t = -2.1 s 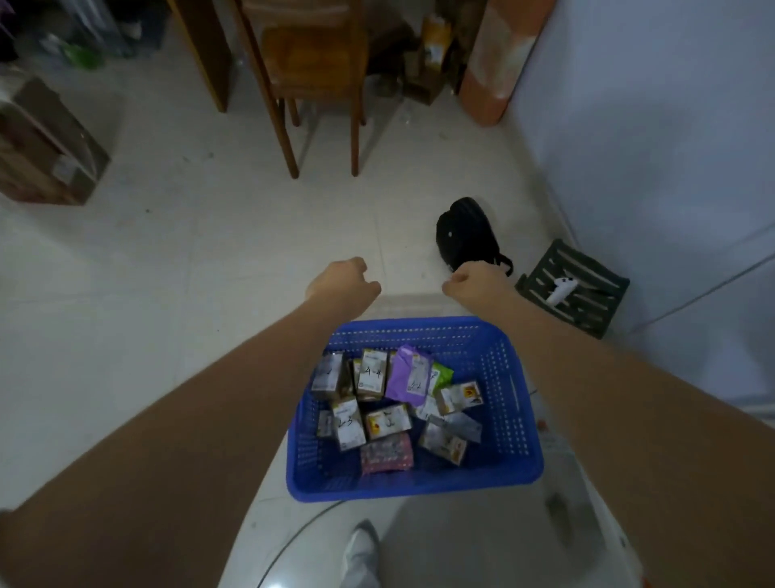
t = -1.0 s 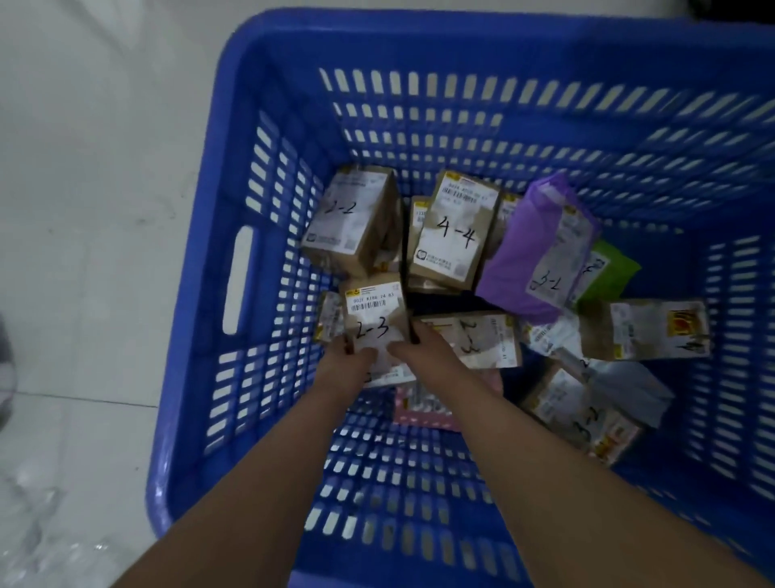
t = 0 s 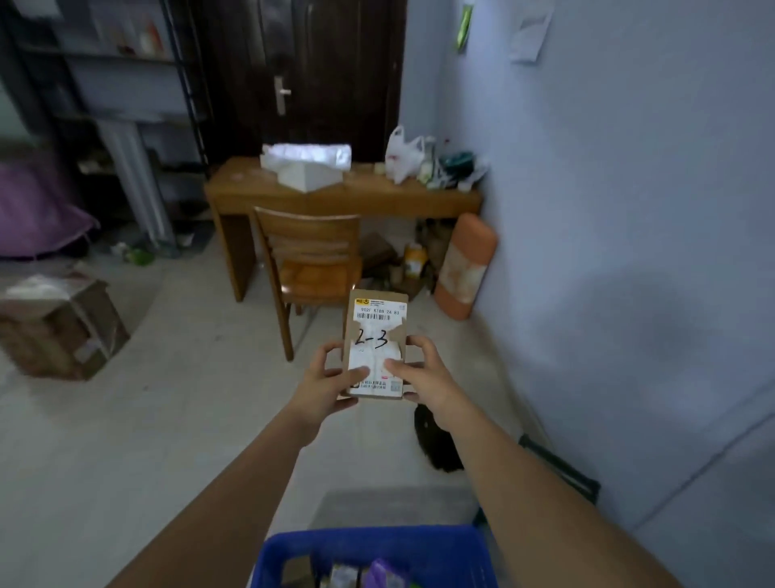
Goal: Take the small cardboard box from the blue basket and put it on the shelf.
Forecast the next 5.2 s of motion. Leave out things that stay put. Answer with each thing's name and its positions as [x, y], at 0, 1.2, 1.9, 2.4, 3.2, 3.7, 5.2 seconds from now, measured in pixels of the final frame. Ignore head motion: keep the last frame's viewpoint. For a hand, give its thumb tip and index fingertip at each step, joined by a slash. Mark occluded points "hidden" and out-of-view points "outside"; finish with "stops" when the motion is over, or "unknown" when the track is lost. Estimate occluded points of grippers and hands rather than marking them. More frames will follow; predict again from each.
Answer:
left hand: [369, 372]/[353, 348] outside unknown

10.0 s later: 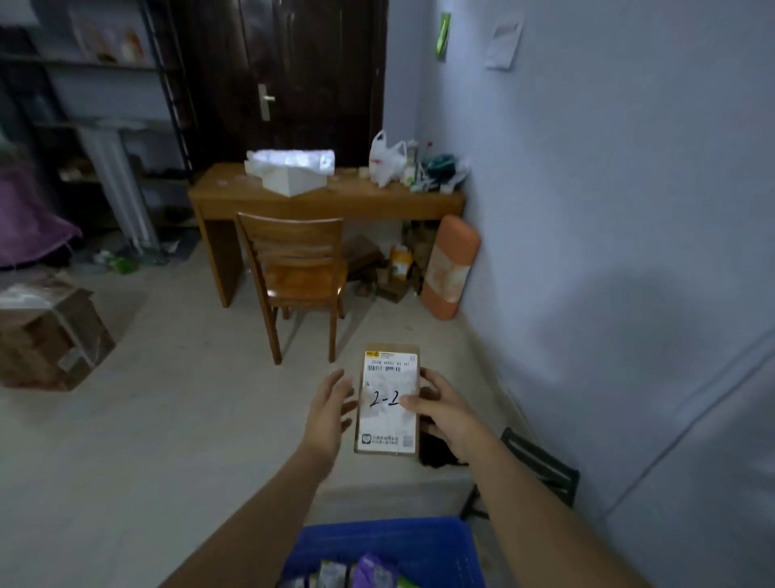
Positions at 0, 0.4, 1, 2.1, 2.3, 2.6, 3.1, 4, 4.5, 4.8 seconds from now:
small cardboard box marked 2-2: [389, 401] [477, 261] [692, 22] hidden hidden hidden hidden hidden hidden hidden
left hand: [352, 380]/[348, 373] [437, 258]/[430, 225] [534, 68]/[510, 23] unknown
right hand: [398, 407]/[408, 376] [493, 249]/[488, 224] [640, 46]/[605, 43] unknown

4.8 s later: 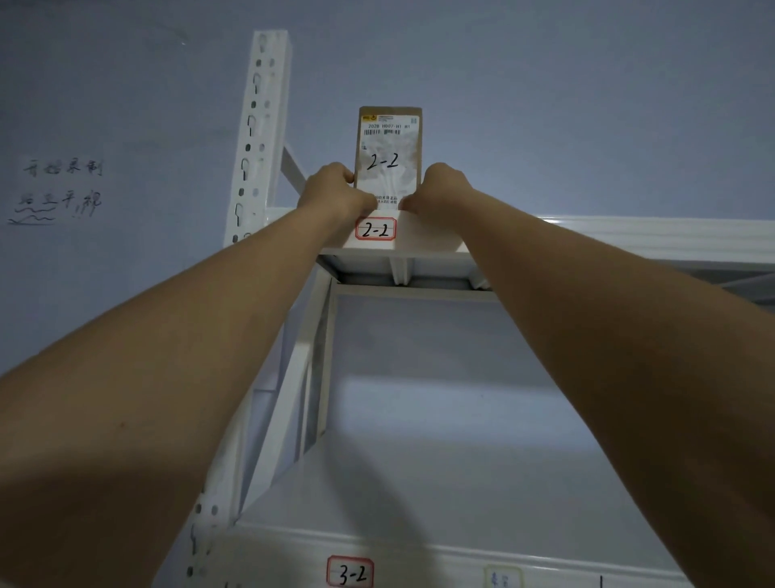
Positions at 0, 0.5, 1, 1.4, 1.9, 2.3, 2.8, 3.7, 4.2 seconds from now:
left hand: [375, 202]/[357, 183] [360, 203]/[330, 176] [85, 587]/[54, 523] unknown
right hand: [403, 194]/[414, 201] [431, 173]/[425, 173] [175, 524]/[187, 529] unknown

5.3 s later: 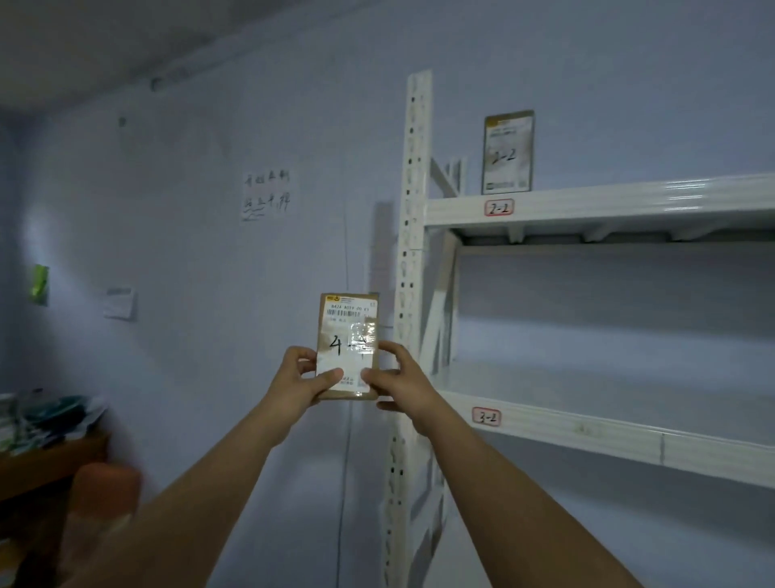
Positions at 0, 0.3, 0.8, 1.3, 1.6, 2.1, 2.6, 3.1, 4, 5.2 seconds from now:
small cardboard box marked 4-4: [348, 346] [425, 349] [573, 340] outside outside outside outside outside outside outside
left hand: [339, 370]/[320, 359] [420, 373]/[399, 360] [571, 368]/[544, 347] outside outside outside outside outside outside outside
right hand: [361, 373]/[370, 346] [443, 375]/[448, 348] [603, 374]/[605, 339] outside outside outside outside outside outside unknown

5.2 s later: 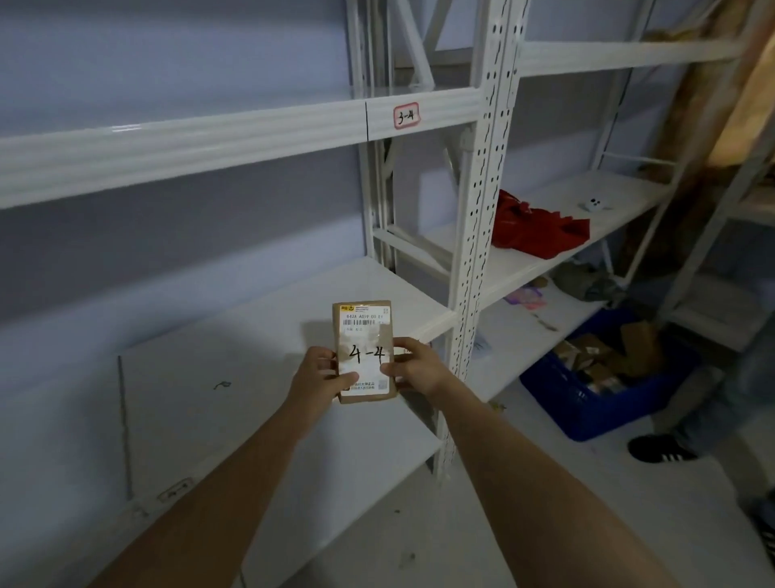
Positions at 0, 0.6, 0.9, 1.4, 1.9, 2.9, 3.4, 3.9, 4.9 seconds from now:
small cardboard box marked 4-4: [364, 352] [401, 299] [404, 301] [401, 295] [400, 296] [394, 295] [394, 295] hidden hidden
left hand: [359, 380]/[336, 362] [394, 318]/[384, 307] [401, 324]/[389, 314] [397, 319]/[386, 309] [401, 319]/[386, 310] [403, 342]/[372, 337] [300, 381]/[287, 386] outside unknown
right hand: [384, 372]/[384, 349] [419, 319]/[415, 296] [421, 316]/[417, 298] [414, 309]/[411, 295] [412, 318]/[409, 306] [415, 324]/[417, 317] [322, 386]/[324, 383] outside unknown

